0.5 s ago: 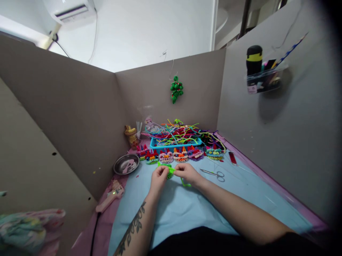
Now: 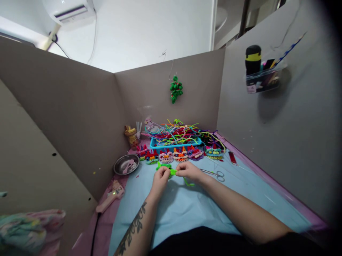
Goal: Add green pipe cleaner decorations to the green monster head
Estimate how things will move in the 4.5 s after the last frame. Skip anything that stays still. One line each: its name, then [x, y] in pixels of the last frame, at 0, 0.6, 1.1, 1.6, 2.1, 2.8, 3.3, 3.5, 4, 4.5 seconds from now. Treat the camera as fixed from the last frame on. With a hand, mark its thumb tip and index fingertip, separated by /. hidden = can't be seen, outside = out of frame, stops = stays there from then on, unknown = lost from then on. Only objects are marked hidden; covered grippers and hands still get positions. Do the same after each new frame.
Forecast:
left hand: [170, 170]/[169, 174] [176, 177]/[177, 170] [176, 178]/[177, 172] [176, 175]/[175, 177] [176, 175]/[175, 176] [176, 174]/[174, 177] stops

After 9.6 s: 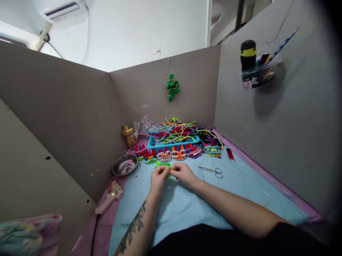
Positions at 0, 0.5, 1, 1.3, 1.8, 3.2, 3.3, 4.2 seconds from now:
lime green pipe cleaner: [170, 171] [175, 175] [169, 171] [169, 170] [176, 177] [173, 167] stops
left hand: [169, 168]/[168, 170] [172, 172]/[173, 175] [166, 168]/[165, 171] [166, 166]/[166, 170] [173, 176]/[175, 179] [171, 169]/[170, 175] stops
right hand: [170, 172]/[172, 174] [178, 176]/[178, 178] [172, 175]/[172, 175] [172, 173]/[173, 174] [181, 177]/[180, 179] [175, 169]/[172, 169] [175, 168]/[172, 170] [173, 167]/[175, 170]

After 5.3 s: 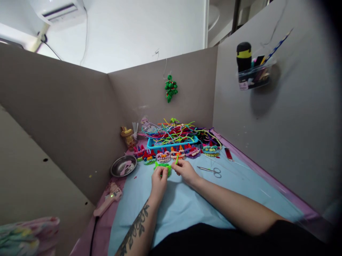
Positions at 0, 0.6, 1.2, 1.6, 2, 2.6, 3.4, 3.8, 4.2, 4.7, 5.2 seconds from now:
left hand: [166, 169]/[168, 173] [169, 170]/[169, 171] [168, 169]/[166, 169] [170, 170]/[168, 172] [168, 169]/[166, 169] [170, 171]/[171, 174] [172, 173]/[172, 177] [170, 171]/[170, 175] stops

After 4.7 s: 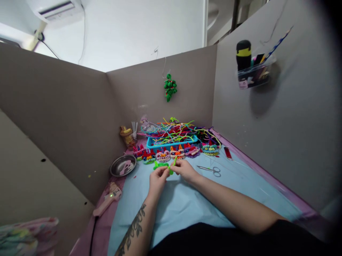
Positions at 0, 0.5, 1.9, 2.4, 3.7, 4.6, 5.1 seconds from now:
left hand: [170, 169]/[170, 169] [168, 169]/[169, 172] [163, 166]/[162, 167] [163, 166]/[163, 166] [167, 169]/[166, 168] [168, 171]/[168, 176] [169, 173]/[170, 176]
right hand: [171, 168]/[171, 169] [171, 168]/[173, 169] [169, 171]/[170, 173] [171, 170]/[172, 173] [169, 172]/[171, 174] [170, 175]/[171, 176] [172, 171]/[173, 173]

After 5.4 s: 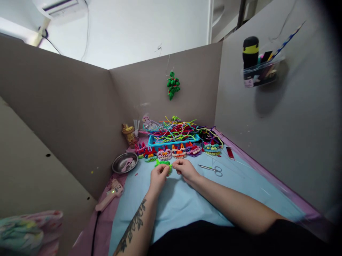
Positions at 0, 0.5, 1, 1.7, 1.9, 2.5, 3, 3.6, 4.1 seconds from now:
left hand: [169, 167]/[170, 171] [170, 169]/[171, 172] [170, 168]/[171, 171] [170, 165]/[171, 166] [164, 163]/[168, 163] [173, 168]/[175, 171] [171, 167]/[170, 168] stops

